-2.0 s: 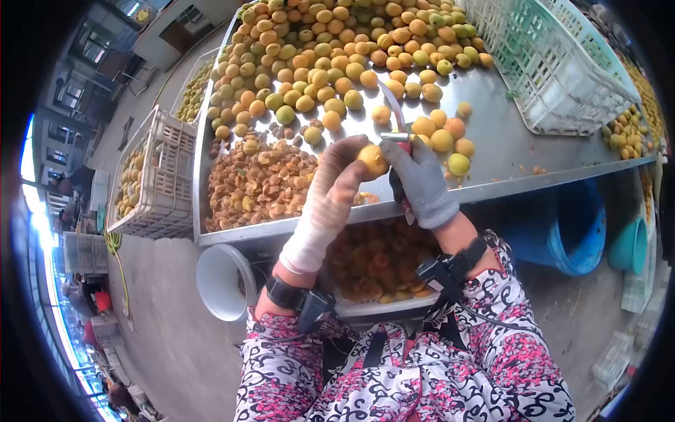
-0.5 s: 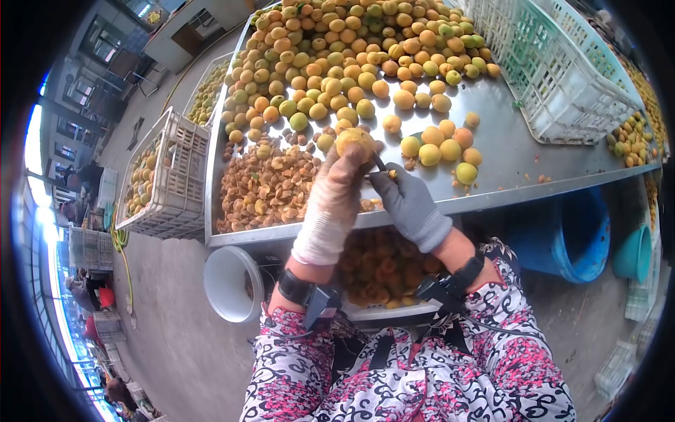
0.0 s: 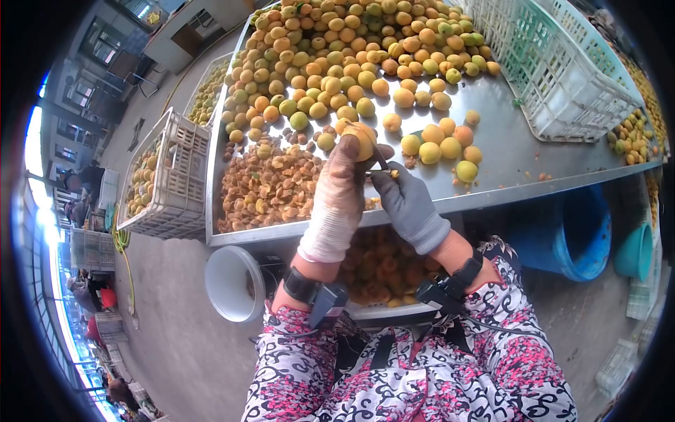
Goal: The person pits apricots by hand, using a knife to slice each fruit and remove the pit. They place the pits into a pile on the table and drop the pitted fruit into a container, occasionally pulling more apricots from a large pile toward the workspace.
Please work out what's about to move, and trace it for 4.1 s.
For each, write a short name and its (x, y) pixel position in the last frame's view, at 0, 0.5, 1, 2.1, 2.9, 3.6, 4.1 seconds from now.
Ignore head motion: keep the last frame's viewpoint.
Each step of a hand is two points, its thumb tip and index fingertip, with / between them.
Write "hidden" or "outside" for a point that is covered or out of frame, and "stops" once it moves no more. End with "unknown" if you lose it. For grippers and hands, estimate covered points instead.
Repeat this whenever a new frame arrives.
red-handled curved pitting knife: (385, 171) (385, 172) (378, 177) (401, 181) (471, 136) (463, 138) (498, 129)
yellow-orange apricot: (359, 142) (364, 147) (346, 148) (355, 177) (406, 193) (399, 199) (337, 142)
left hand: (349, 142)/(367, 131) (342, 133)/(368, 136) (335, 137)/(352, 134) (338, 152)/(373, 152) (397, 166)/(420, 178) (397, 170)/(402, 193) (354, 149)/(352, 137)
right hand: (374, 177)/(375, 175) (374, 176)/(377, 155) (371, 184)/(374, 184) (400, 185)/(387, 196) (457, 114)/(450, 149) (474, 110)/(458, 144) (500, 101)/(491, 132)

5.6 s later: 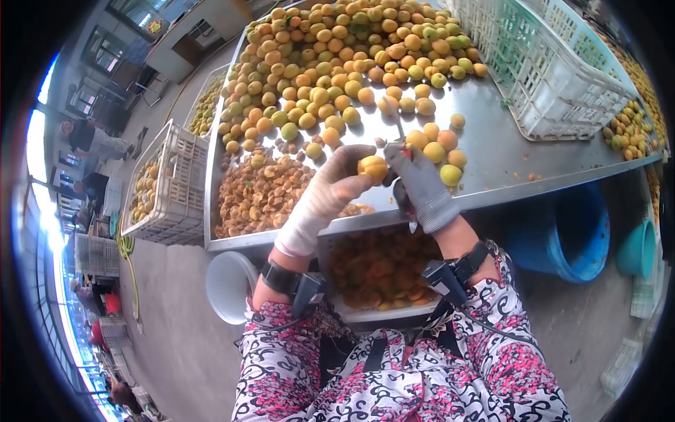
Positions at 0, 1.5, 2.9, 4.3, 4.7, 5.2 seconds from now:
red-handled curved pitting knife: (404, 150) (362, 192) (359, 181) (388, 156) (411, 143) (422, 134)
orange apricot: (372, 169) (315, 174) (331, 155) (355, 183) (336, 185) (376, 195)
left hand: (368, 177)/(371, 149) (321, 184)/(328, 154) (325, 153)/(348, 146) (337, 174)/(365, 173) (318, 164)/(353, 170) (363, 170)/(385, 166)
right hand: (388, 144)/(388, 154) (355, 200)/(360, 200) (350, 187)/(352, 194) (369, 174)/(376, 160) (382, 167)/(378, 169) (388, 122)/(387, 143)

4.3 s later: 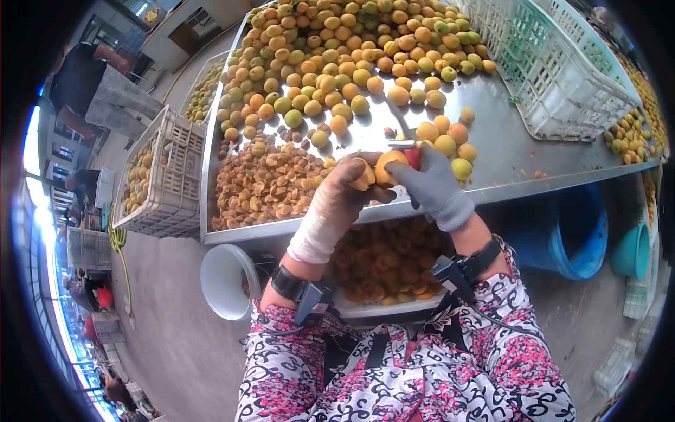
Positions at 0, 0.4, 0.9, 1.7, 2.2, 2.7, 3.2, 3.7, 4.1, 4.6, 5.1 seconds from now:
red-handled curved pitting knife: (408, 146) (435, 133) (454, 124) (477, 119) (372, 157) (423, 144) (426, 137) (408, 144) (401, 145) (396, 155) (381, 163)
orange apricot: (373, 172) (352, 174) (394, 186) (355, 160) (351, 182) (347, 208) hidden hidden hidden hidden hidden
yellow apricot: (421, 150) (421, 150) (421, 150) (421, 150) (421, 150) (421, 150) (421, 150) (406, 156) (367, 155) (364, 165) (345, 156)
left hand: (357, 162)/(383, 162) (334, 151)/(370, 159) (382, 160)/(403, 156) (365, 148)/(367, 137) (350, 142)/(356, 132) (364, 217)/(374, 206) (364, 182)/(373, 174) (367, 175)/(375, 170) (379, 174)/(375, 136) (350, 161)/(377, 150) (339, 157)/(355, 131)
right hand: (389, 164)/(393, 150) (405, 156)/(398, 159) (420, 109)/(416, 131) (478, 97)/(466, 124) (352, 170)/(354, 149) (411, 155)/(426, 141) (424, 148)/(432, 138) (402, 161)/(423, 154) (381, 159)/(385, 144) (391, 161)/(386, 166) (375, 173)/(377, 167)

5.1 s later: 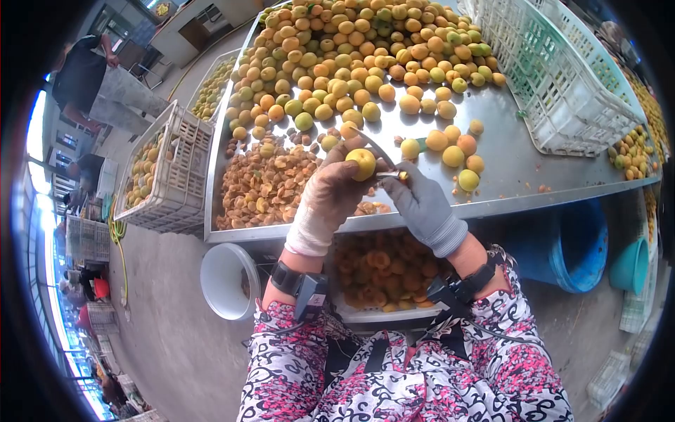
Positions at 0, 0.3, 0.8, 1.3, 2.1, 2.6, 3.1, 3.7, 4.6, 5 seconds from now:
red-handled curved pitting knife: (393, 172) (383, 179) (382, 178) (388, 171) (389, 168) (385, 172) (385, 174) (385, 179) (421, 152) (428, 151)
yellow apricot: (360, 164) (346, 153) (353, 153) (363, 149) (366, 152) (355, 152) (356, 158) (345, 151) (409, 178) (417, 171)
left hand: (354, 164)/(370, 139) (338, 158)/(352, 128) (347, 151)/(359, 126) (360, 153)/(371, 134) (361, 160)/(370, 145) (358, 151)/(355, 137) (355, 147)/(366, 148) (330, 140)/(347, 134) (345, 146)/(376, 152) (339, 152)/(365, 155)
right hand: (388, 181)/(389, 176) (376, 189)/(379, 183) (373, 184)/(381, 181) (383, 176)/(385, 177) (385, 176)/(383, 175) (380, 184)/(381, 184) (375, 185)/(381, 177) (377, 187)/(377, 188) (420, 155)/(402, 161) (428, 149)/(408, 158)

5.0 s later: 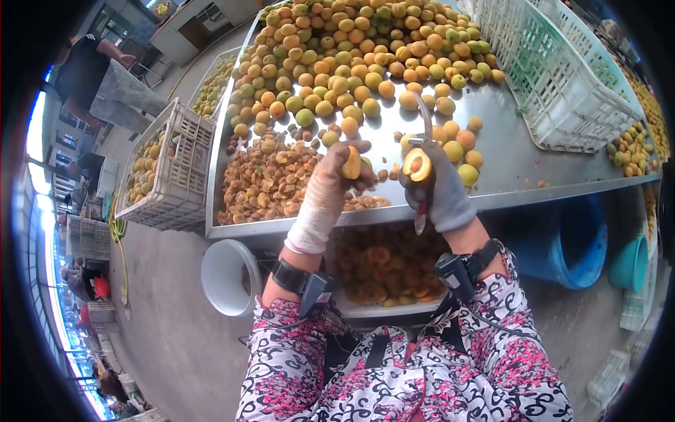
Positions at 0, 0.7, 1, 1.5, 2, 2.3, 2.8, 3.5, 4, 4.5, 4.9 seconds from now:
red-handled curved pitting knife: (427, 145) (437, 139) (416, 151) (447, 135) (471, 143) (472, 140) (480, 138) (476, 134) (390, 168) (395, 161) (412, 152)
yellow apricot: (417, 165) (417, 155) (387, 161) (375, 169) (406, 194) (403, 199) (406, 198) (396, 183) hidden hidden hidden
left hand: (339, 145)/(365, 149) (395, 179)/(394, 151) (374, 144)/(379, 134) (361, 146)/(386, 146) (402, 169)/(414, 172) (404, 172)/(410, 177) (411, 172)/(416, 176) (396, 159)/(408, 171) (370, 153)/(390, 161) (374, 168)/(384, 162) (392, 213)/(401, 213)
right hand: (427, 142)/(408, 151) (432, 139)/(414, 141) (402, 150)/(389, 150) (415, 139)/(414, 132) (434, 130)/(432, 133) (446, 124)/(437, 142) (469, 117)/(457, 150) (459, 110)/(452, 150) (386, 180)/(392, 166) (378, 176)/(381, 161) (390, 164)/(399, 163)

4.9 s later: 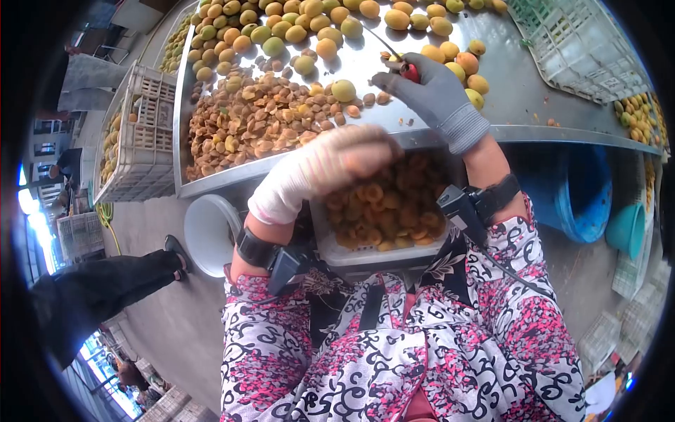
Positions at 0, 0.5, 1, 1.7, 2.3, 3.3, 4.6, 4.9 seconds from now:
red-handled curved pitting knife: (406, 66) (471, 56) (504, 60) (547, 57) (436, 66) (384, 93) (390, 78) (377, 83)
yellow-green apricot: (394, 65) (394, 65) (394, 65) (402, 64) (395, 77) (330, 69) (350, 55) (345, 57)
left hand: (386, 139)/(397, 140) (376, 234)/(369, 224) (401, 191)/(395, 182) (410, 66)/(408, 38) (414, 101)/(405, 41) (337, 71)/(333, 36) (358, 52)/(354, 32) (344, 42)/(369, 53)
right hand: (379, 80)/(389, 80) (444, 58)/(442, 56) (482, 60)/(471, 62) (538, 44)/(524, 56) (426, 65)/(408, 83) (374, 104)/(372, 94) (382, 85)/(381, 93) (369, 91)/(363, 90)

